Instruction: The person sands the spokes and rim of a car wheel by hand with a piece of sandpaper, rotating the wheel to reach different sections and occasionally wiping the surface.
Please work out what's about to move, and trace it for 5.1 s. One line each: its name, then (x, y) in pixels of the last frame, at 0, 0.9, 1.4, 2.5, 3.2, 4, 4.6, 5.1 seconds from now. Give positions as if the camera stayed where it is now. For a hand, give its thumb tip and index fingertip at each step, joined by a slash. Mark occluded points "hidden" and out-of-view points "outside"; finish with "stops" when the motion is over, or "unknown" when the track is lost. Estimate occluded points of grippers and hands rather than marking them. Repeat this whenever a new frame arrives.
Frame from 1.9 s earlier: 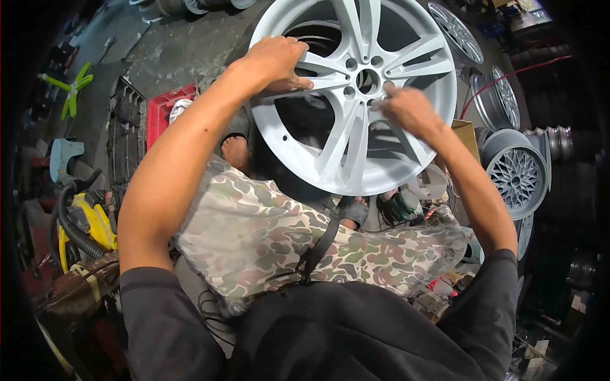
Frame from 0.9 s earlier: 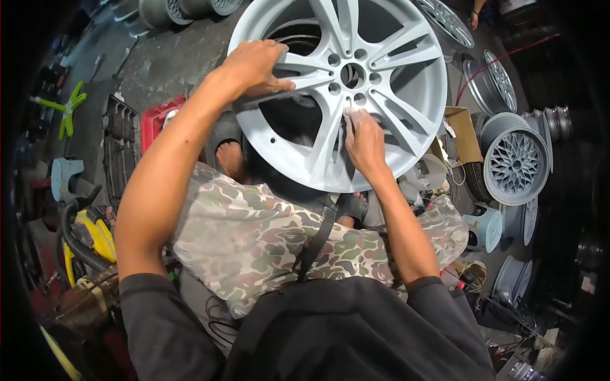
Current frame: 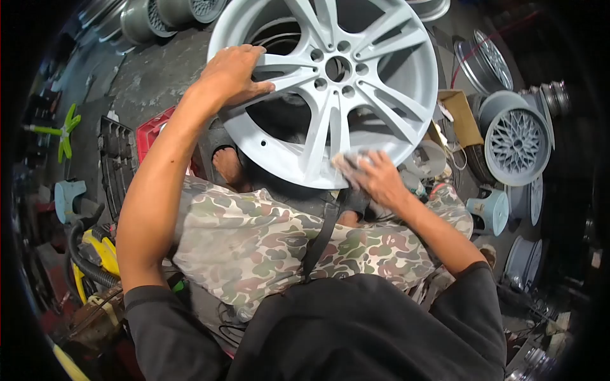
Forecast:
small piece of sandpaper: (341, 162) (334, 94) (333, 115) (319, 127) (308, 133) (322, 170) (335, 139) (335, 144)
right hand: (353, 179)/(340, 160) (331, 104)/(333, 93) (331, 132)/(331, 118) (315, 143)/(319, 135) (311, 153)/(319, 150) (325, 175)/(327, 177) (336, 142)/(332, 141) (335, 152)/(335, 140)

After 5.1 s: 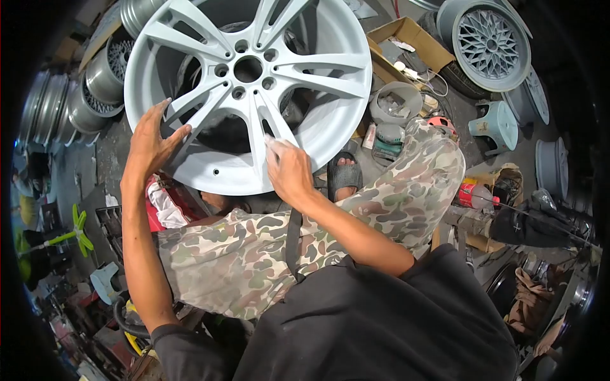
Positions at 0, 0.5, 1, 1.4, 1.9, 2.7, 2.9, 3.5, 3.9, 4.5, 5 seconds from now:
white five-double-spoke car wheel: (248, 72) (248, 73) (247, 72) (246, 72) (246, 72) (238, 78) (238, 78) (240, 78) (237, 79) (237, 80) (232, 83)
small piece of sandpaper: (270, 143) (264, 123) (266, 131) (269, 145) (279, 169) (287, 174) (280, 165) (284, 158) (286, 160) (282, 176) (289, 173)
left hand: (185, 128)/(166, 100) (186, 127)/(167, 99) (187, 124)/(168, 95) (187, 124)/(169, 96) (186, 126)/(169, 98) (262, 172)/(267, 160) (249, 143)/(258, 131) (211, 138)/(216, 114) (206, 136)/(207, 114) (210, 129)/(206, 109) (190, 122)/(186, 103)
right hand: (272, 150)/(269, 138) (267, 136)/(260, 122) (269, 143)/(261, 130) (273, 156)/(264, 138) (281, 171)/(275, 163) (287, 179)/(288, 171) (284, 171)/(286, 167) (288, 164)/(298, 162) (284, 164)/(292, 162) (282, 184)/(291, 183) (298, 177)/(300, 175)

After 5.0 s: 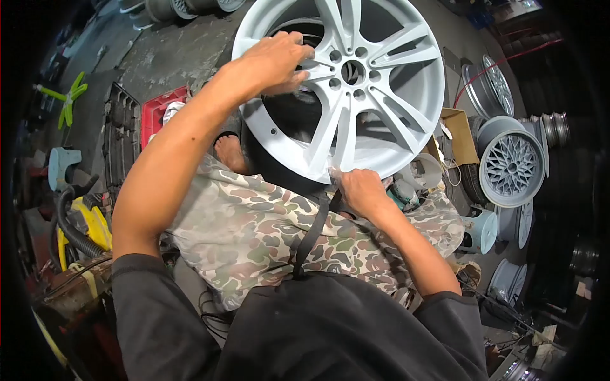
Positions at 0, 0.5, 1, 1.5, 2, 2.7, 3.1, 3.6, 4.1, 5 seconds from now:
small piece of sandpaper: (335, 174) (337, 177) (331, 181) (395, 110) (347, 125) (349, 121) (331, 160) (329, 166) (414, 123) (391, 130)
left hand: (301, 74)/(307, 57) (281, 67)/(279, 50) (280, 69)/(272, 55) (258, 43)/(241, 46) (256, 59)/(225, 64) (251, 52)/(228, 65) (254, 44)/(230, 62) (260, 61)/(234, 69) (252, 85)/(248, 105) (255, 47)/(239, 61)
right hand: (342, 182)/(342, 182) (337, 180)/(335, 176) (332, 181)/(327, 175) (399, 93)/(388, 95) (347, 135)/(349, 127) (344, 129)/(354, 131) (333, 152)/(320, 156) (333, 159)/(322, 171) (416, 123)/(413, 131) (392, 126)/(385, 131)

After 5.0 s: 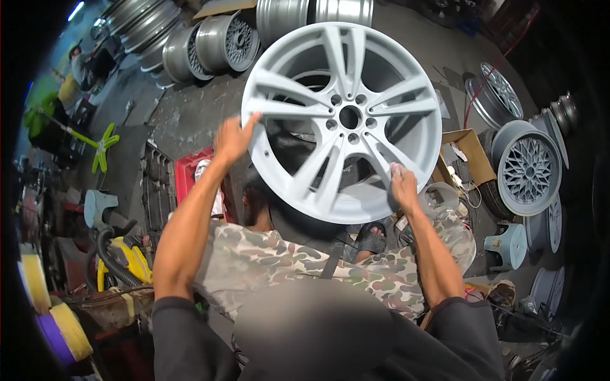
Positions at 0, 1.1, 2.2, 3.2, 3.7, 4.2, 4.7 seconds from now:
white five-double-spoke car wheel: (346, 120) (338, 122) (331, 123) (328, 124) (332, 123) (336, 122) (337, 122)
small piece of sandpaper: (395, 169) (360, 196) (347, 145) (334, 151) (348, 152) (347, 156) (341, 145)
left hand: (260, 114)/(251, 126) (328, 109)/(314, 99) (274, 87)/(267, 75) (257, 97)/(252, 83) (261, 99)/(256, 82) (261, 101)/(256, 78) (266, 98)/(261, 74)
right hand: (394, 164)/(390, 170) (361, 207)/(356, 189) (354, 159)/(346, 140) (338, 161)/(334, 146) (351, 167)/(346, 147) (352, 171)/(346, 154) (346, 166)/(340, 143)

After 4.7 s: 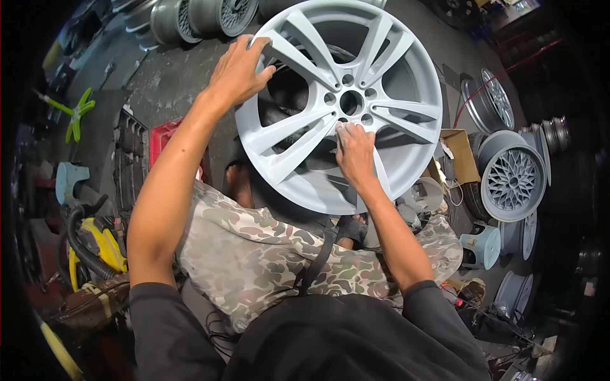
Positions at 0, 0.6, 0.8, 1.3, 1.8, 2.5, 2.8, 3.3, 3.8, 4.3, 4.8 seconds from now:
small piece of sandpaper: (340, 129) (340, 127) (350, 149) (352, 156) (353, 159) (348, 148) (356, 205) (345, 194) (341, 192) (357, 205) (355, 206)
left hand: (269, 67)/(268, 39) (269, 69)/(267, 41) (262, 69)/(260, 41) (258, 72)/(258, 44) (256, 76)/(259, 49) (260, 83)/(259, 53) (257, 85)/(258, 55) (262, 88)/(260, 57) (261, 89)/(259, 57) (260, 91)/(257, 60) (255, 90)/(258, 62)
right hand: (342, 151)/(340, 126) (340, 142)/(339, 124) (356, 165)/(349, 146) (365, 157)/(360, 153) (362, 162)/(351, 158) (356, 153)/(368, 156) (355, 220)/(356, 205) (346, 205)/(350, 197) (345, 197)/(346, 196) (355, 214)/(361, 211) (364, 223)/(355, 207)

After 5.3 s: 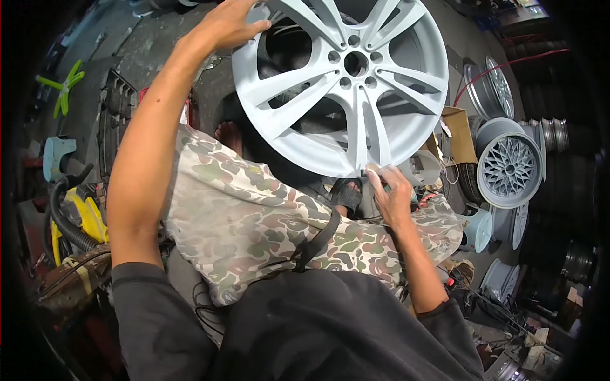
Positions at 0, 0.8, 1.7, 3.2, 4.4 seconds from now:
small piece of sandpaper: (371, 170) (354, 156) (357, 128) (352, 103) (369, 114)
left hand: (264, 27)/outside (334, 139)/(327, 123) (309, 110)/(292, 98) (292, 78)/(279, 72) (309, 88)/(294, 78)
right hand: (375, 175)/(375, 165) (350, 153)/(361, 154) (350, 126)/(362, 129) (342, 110)/(352, 105) (353, 113)/(365, 122)

